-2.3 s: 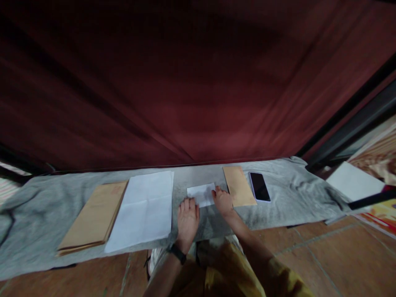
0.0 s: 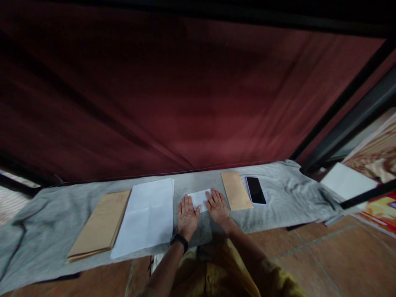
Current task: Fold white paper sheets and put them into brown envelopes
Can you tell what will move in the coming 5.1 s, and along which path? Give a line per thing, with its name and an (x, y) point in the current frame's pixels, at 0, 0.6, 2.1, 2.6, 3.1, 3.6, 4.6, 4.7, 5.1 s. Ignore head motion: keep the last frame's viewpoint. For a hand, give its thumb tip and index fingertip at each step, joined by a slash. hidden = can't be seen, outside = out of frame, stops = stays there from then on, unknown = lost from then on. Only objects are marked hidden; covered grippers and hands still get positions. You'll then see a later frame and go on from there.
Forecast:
folded white paper sheet: (200, 201) (202, 200) (200, 200) (201, 197) (194, 191) (200, 199) stops
left hand: (198, 207)/(189, 198) (193, 209)/(190, 198) (200, 223)/(200, 211) (201, 214)/(201, 203) (193, 195)/(196, 202) (202, 210)/(205, 213) (198, 219)/(198, 204) (197, 219)/(195, 204) (201, 210)/(200, 196)
right hand: (208, 203)/(207, 193) (198, 211)/(198, 200) (212, 200)/(214, 190) (213, 198)/(211, 200) (211, 192)/(210, 191) (212, 202)/(211, 203) (205, 206)/(204, 196) (208, 206)/(207, 195) (209, 206)/(209, 195)

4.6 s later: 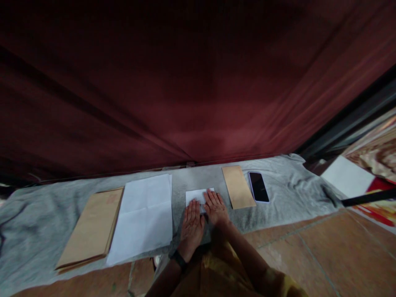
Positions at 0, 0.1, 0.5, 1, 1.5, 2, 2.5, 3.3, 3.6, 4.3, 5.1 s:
left hand: (199, 218)/(198, 203) (198, 218)/(195, 204) (202, 210)/(201, 195) (196, 207)/(191, 195) (198, 207)/(190, 195) (199, 207)/(191, 195) (202, 207)/(191, 195) (210, 223)/(209, 207) (206, 228)/(203, 211) (199, 227)/(193, 211) (199, 208)/(195, 195)
right hand: (206, 205)/(204, 194) (209, 204)/(208, 193) (210, 205)/(210, 193) (211, 205)/(210, 193) (209, 218)/(207, 205) (210, 201)/(210, 190) (214, 221)/(212, 208) (213, 215)/(208, 204) (212, 216)/(206, 205) (218, 222)/(214, 209) (217, 222)/(214, 208)

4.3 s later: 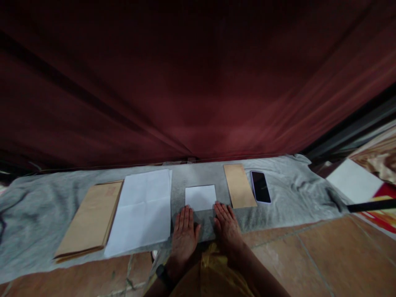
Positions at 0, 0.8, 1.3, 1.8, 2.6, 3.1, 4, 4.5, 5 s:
folded white paper sheet: (200, 197) (201, 197) (200, 198) (201, 198) (201, 198) (204, 191) (210, 202) (207, 206) (206, 182)
left hand: (198, 225)/(192, 208) (198, 205)/(195, 192) (203, 209)/(205, 195) (214, 220)/(216, 207) (206, 228)/(207, 213) (197, 218)/(193, 206) (198, 209)/(198, 211) (200, 210)/(197, 215) (192, 207)/(201, 199)
right hand: (217, 221)/(213, 207) (216, 220)/(213, 206) (211, 206)/(207, 196) (213, 195)/(207, 188) (211, 193)/(207, 186) (213, 190)/(215, 193) (201, 217)/(195, 209) (211, 196)/(205, 188) (216, 194)/(206, 189)

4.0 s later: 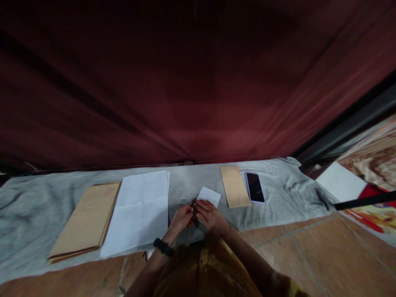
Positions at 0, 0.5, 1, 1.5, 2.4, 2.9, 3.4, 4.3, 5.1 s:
folded white paper sheet: (207, 202) (204, 205) (203, 182) (206, 200) stops
left hand: (195, 209)/(196, 211) (197, 209)/(194, 215) (190, 206)/(199, 198) (194, 221)/(198, 219) (196, 208)/(193, 196) (202, 219)/(202, 205) (198, 224)/(202, 208) (205, 228)/(204, 214) (201, 210)/(200, 196)
right hand: (199, 216)/(192, 208) (208, 196)/(203, 188) (213, 193)/(203, 189) (206, 216)/(200, 206) (213, 211)/(212, 199) (215, 212)/(214, 199) (205, 213)/(201, 201) (202, 210)/(198, 201) (209, 205)/(209, 194)

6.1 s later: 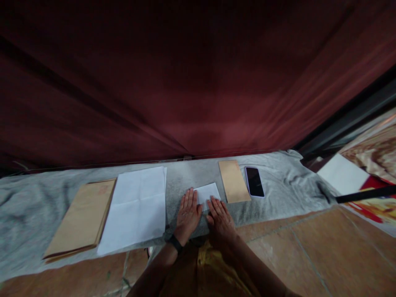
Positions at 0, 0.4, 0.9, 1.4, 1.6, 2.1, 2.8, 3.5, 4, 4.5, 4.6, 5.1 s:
left hand: (198, 206)/(196, 192) (197, 210)/(192, 196) (197, 224)/(195, 208) (195, 222)/(194, 208) (194, 222)/(194, 208) (190, 205)/(186, 196) (193, 209)/(192, 212) (194, 219)/(197, 215) (205, 230)/(200, 215) (206, 231)/(200, 214) (206, 231)/(200, 214) (204, 228)/(201, 211)
right hand: (209, 217)/(207, 202) (212, 217)/(212, 202) (206, 217)/(202, 206) (212, 194)/(214, 184) (214, 191)/(213, 185) (215, 192)/(214, 191) (213, 191)/(212, 186) (201, 209)/(192, 202) (192, 208)/(187, 199) (195, 205)/(190, 195) (198, 210)/(193, 200) (206, 210)/(203, 198)

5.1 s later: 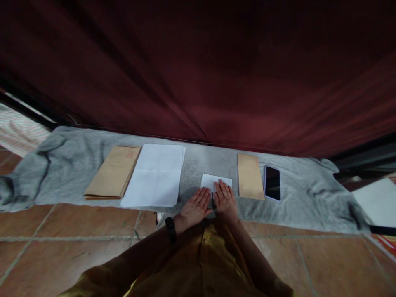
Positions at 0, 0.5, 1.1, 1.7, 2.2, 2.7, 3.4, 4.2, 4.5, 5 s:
left hand: (211, 211)/(211, 195) (214, 203)/(215, 187) (212, 201)/(215, 186) (218, 195)/(220, 181) (212, 192)/(211, 178) (211, 194)/(210, 179) (211, 215)/(211, 195) (204, 201)/(205, 188) (209, 197)/(209, 184) (202, 195)/(211, 188)
right hand: (216, 195)/(215, 184) (217, 195)/(216, 184) (218, 203)/(217, 191) (224, 207)/(226, 193) (224, 207)/(226, 192) (218, 191)/(220, 180) (216, 192)/(221, 180) (216, 192)/(220, 180) (216, 197)/(217, 185) (218, 198)/(217, 188)

